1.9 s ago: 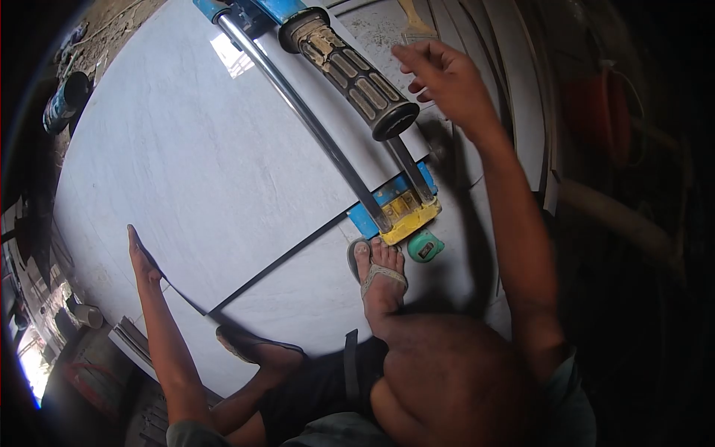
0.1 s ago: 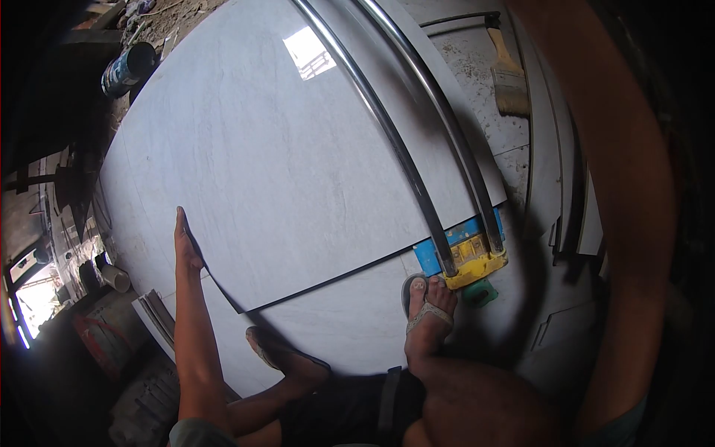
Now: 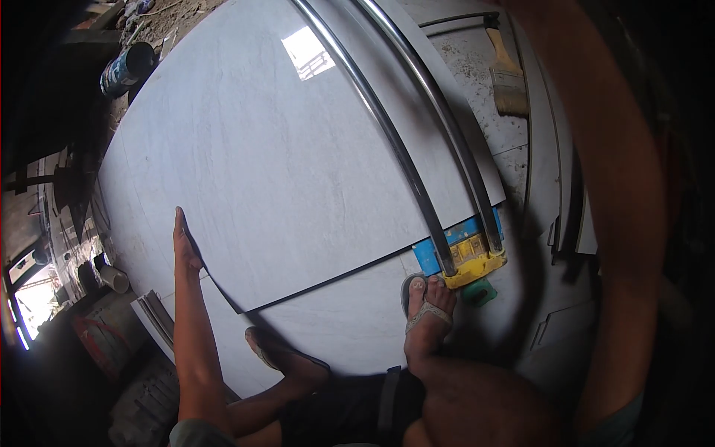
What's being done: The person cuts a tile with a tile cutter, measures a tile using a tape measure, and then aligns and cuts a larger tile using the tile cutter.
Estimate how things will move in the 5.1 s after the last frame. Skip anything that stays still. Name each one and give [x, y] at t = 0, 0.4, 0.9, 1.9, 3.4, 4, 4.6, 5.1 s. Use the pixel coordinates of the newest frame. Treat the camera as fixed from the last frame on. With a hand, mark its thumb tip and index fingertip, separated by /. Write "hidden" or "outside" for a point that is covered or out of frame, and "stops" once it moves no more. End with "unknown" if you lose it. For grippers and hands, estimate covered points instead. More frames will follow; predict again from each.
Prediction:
large white marble-look tile: [307, 156] [307, 153] [303, 148] [306, 146] [330, 149] [335, 146] [328, 145] [306, 150]
right hand: outside [430, 59]/[447, 72] [430, 58]/[446, 87] [430, 58]/[449, 87] [440, 82]/[462, 108] stops

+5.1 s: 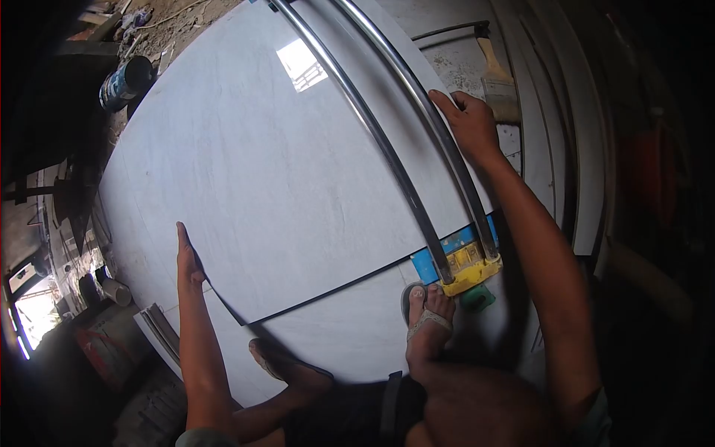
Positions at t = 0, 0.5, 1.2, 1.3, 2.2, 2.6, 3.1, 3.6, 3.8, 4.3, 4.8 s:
large white marble-look tile: [304, 165] [306, 166] [308, 168] [307, 168] [304, 169] [315, 170] [328, 166] [307, 169] stops
right hand: [433, 94]/[451, 118] [434, 94]/[452, 119] [432, 95]/[450, 120] [432, 94]/[449, 120] [433, 93]/[449, 118] [431, 96]/[447, 113] [432, 96]/[445, 108] [432, 94]/[445, 97] [430, 96]/[450, 92] stops

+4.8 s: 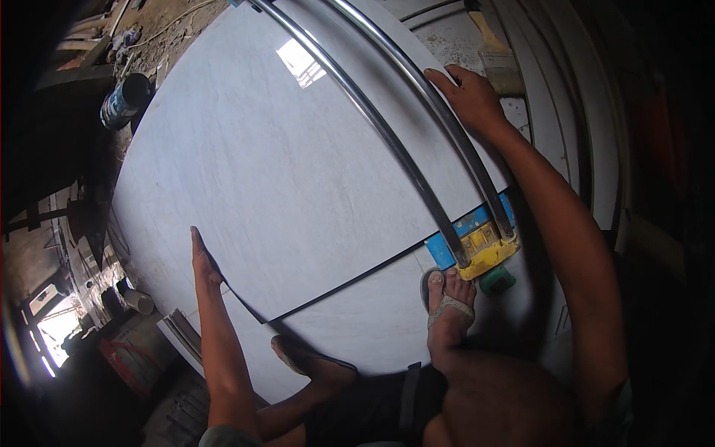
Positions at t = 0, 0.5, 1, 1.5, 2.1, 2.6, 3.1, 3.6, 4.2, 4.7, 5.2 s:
large white marble-look tile: [313, 163] [314, 162] [309, 154] [312, 158] [325, 162] [329, 164] [329, 165] [328, 166] [326, 170] [304, 163] [303, 155]
blue tile cutter sliding handle with black grip: hidden hidden hidden [481, 220] [518, 280] [521, 286] [523, 261] [524, 262] [513, 278] [453, 125] outside
right hand: [427, 75]/[449, 70] [428, 61]/[451, 53] outside [529, 376]/[529, 351] [529, 386]/[532, 366] [492, 350]/[495, 330] [445, 294]/[445, 277] [451, 298]/[454, 278] [524, 369]/[528, 352] [507, 290]/[513, 264] [308, 5]/[323, 9]

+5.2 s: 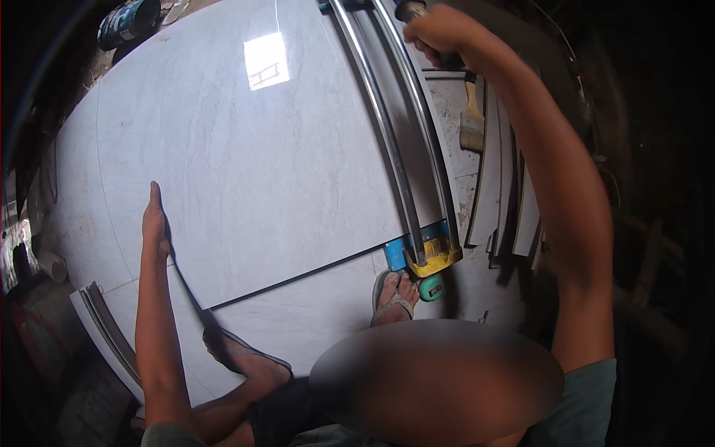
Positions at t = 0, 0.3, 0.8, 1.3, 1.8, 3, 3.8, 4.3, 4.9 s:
large white marble-look tile: [285, 145] [281, 142] [293, 138] [288, 132] [282, 136] [255, 121] [252, 121] [238, 124] [236, 125]
blue tile cutter sliding handle with black grip: [404, 7] [380, 7] outside outside outside stops
right hand: [408, 38]/[414, 46] [382, 55]/[391, 55] outside outside outside/[410, 0] [431, 98]/[427, 111] [442, 97]/[428, 105] [452, 100]/[441, 112] [466, 114]/[455, 115]

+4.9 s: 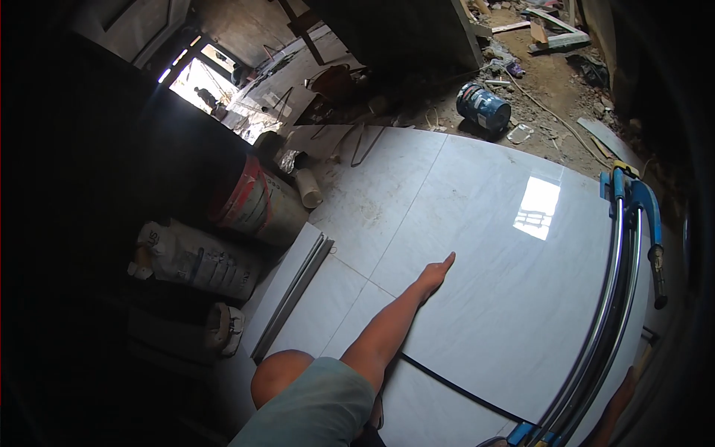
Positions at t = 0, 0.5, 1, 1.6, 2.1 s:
large white marble-look tile: [521, 274] [530, 283] [537, 294] [532, 300] [532, 300]
long narrow white tile strip: [637, 318] [644, 362] hidden hidden hidden
left hand: [454, 254]/[447, 271] [452, 255]/[446, 266] [441, 254]/[437, 261] [451, 221]/[446, 222] [548, 338]/[580, 330]
right hand: [631, 370]/[626, 367] [644, 390]/[641, 389] unknown

